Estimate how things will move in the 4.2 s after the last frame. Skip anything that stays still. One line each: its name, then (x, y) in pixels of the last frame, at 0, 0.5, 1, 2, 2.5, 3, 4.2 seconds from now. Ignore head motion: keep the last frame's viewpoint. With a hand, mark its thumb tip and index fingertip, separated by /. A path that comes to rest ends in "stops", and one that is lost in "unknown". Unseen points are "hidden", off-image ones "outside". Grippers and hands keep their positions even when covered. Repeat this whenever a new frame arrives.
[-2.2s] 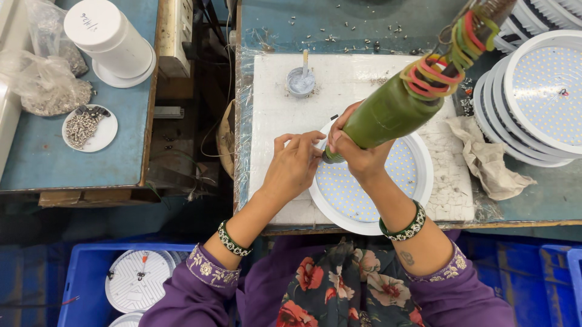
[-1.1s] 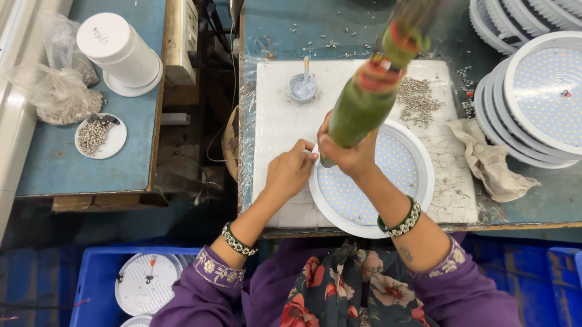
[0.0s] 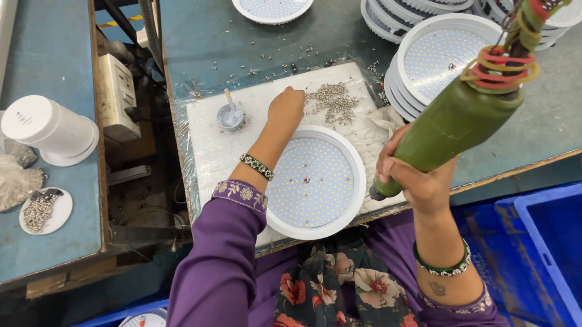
green electric screwdriver: (450, 123) (440, 119) (408, 96) (414, 91) (359, 79) (345, 68) (345, 64)
left hand: (305, 100)/(306, 93) (298, 105)/(300, 97) (320, 158)/(323, 151) (320, 165)/(317, 149) (303, 142)/(301, 119) (298, 139)/(302, 118) (293, 132)/(288, 127)
right hand: (388, 160)/(395, 147) (383, 152)/(388, 142) (360, 136)/(364, 126) (347, 125)/(356, 111) (315, 101)/(321, 95) (308, 93)/(312, 92) (306, 95)/(313, 85)

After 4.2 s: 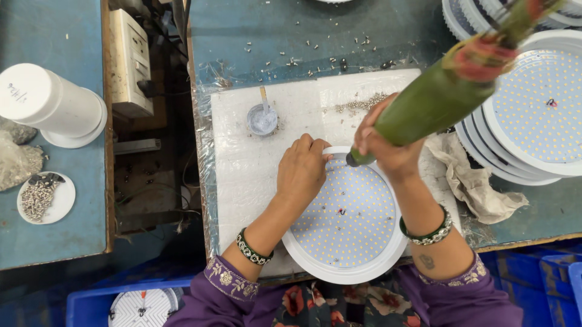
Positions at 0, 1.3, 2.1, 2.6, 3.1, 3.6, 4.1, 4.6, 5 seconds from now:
green electric screwdriver: (427, 104) (429, 87) (419, 99) (413, 97) (420, 104) (425, 117) (522, 212) (536, 223) (538, 231)
right hand: (364, 131)/(377, 120) (474, 109)/(377, 128) (448, 125)/(369, 131) (448, 125)/(365, 131) (450, 133)/(366, 132) (449, 151)/(369, 139) (567, 252)/(444, 207) (561, 269)/(458, 212) (581, 277)/(466, 216)

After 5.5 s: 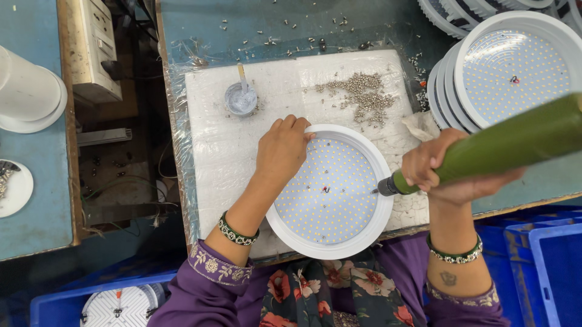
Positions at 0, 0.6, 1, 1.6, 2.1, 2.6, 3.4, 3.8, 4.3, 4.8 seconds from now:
green electric screwdriver: (500, 148) (480, 191) (480, 196) (464, 170) (451, 172) (457, 191) (440, 136) (440, 149) (436, 157) (441, 151)
left hand: (313, 135)/(306, 128) (317, 133)/(310, 130) (318, 132)/(310, 130) (319, 132)/(310, 130) (321, 134)/(313, 131) (322, 135)/(315, 131) (324, 131)/(316, 129) (325, 133)/(317, 128) (324, 135)/(317, 130) (305, 142)/(290, 129)
right hand: (539, 174)/(436, 168) (506, 209)/(419, 188) (505, 228)/(422, 184) (493, 206)/(404, 170) (481, 195)/(392, 176) (487, 220)/(404, 181) (485, 165)/(393, 142) (470, 178)/(390, 153) (460, 177)/(380, 156) (483, 182)/(385, 158)

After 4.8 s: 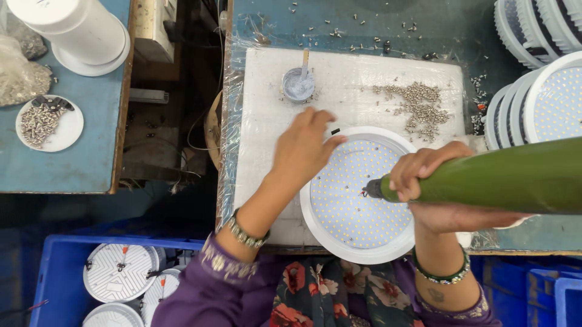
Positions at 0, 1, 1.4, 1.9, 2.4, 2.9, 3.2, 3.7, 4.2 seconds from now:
green electric screwdriver: (496, 179) (465, 191) (465, 171) (442, 158) (425, 143) (410, 160) (479, 201) (524, 195) (490, 212)
left hand: (346, 142)/(333, 126) (326, 156)/(324, 150) (325, 156)/(323, 149) (327, 156)/(324, 149) (325, 155)/(325, 150) (321, 155)/(319, 149) stops
right hand: (538, 220)/(430, 174) (486, 222)/(398, 181) (481, 210)/(393, 170) (470, 195)/(379, 161) (457, 180)/(366, 159) (428, 202)/(352, 161) (506, 245)/(410, 193) (553, 245)/(455, 193) (516, 259)/(421, 206)

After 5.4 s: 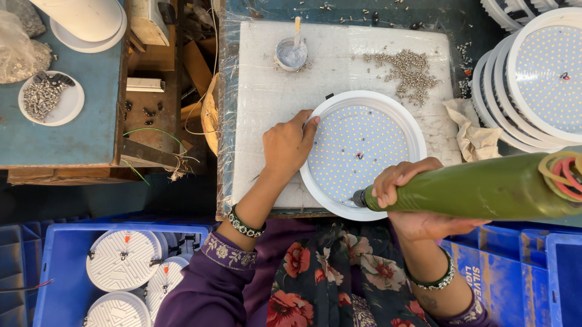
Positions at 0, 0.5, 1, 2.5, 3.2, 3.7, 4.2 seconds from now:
green electric screwdriver: (473, 189) (455, 173) (479, 185) (440, 213) (439, 226) (518, 161) outside
left hand: (317, 119)/(311, 116) (318, 118)/(311, 115) (318, 119)/(313, 115) (321, 115)/(315, 114) (322, 116)/(316, 113) (320, 114)/(314, 116) (303, 117)/(301, 111)
right hand: (487, 229)/(405, 184) (484, 208)/(397, 179) (502, 221)/(411, 185) (453, 254)/(392, 191) (445, 261)/(389, 199) outside/(477, 150) outside/(579, 93)

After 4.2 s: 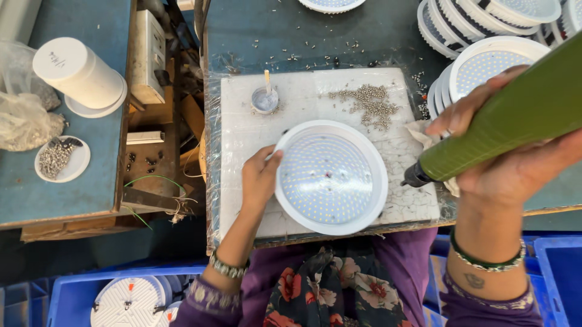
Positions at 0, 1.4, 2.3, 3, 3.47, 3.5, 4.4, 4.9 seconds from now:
green electric screwdriver: (509, 116) (486, 158) (471, 181) (464, 197) (459, 201) (460, 202) (454, 200) (445, 205)
left hand: (282, 153)/(280, 147) (288, 157)/(283, 141) (289, 158)/(287, 146) (291, 163)/(289, 152) (291, 162)/(288, 153) (290, 162)/(288, 153) (289, 163)/(288, 152) (295, 166)/(295, 154)
right hand: outside/(489, 110) (526, 192)/(431, 158) (504, 217)/(431, 169) (516, 225)/(455, 182) (508, 229)/(454, 186) (510, 231)/(454, 187) (499, 241)/(444, 203) (484, 206)/(468, 212)

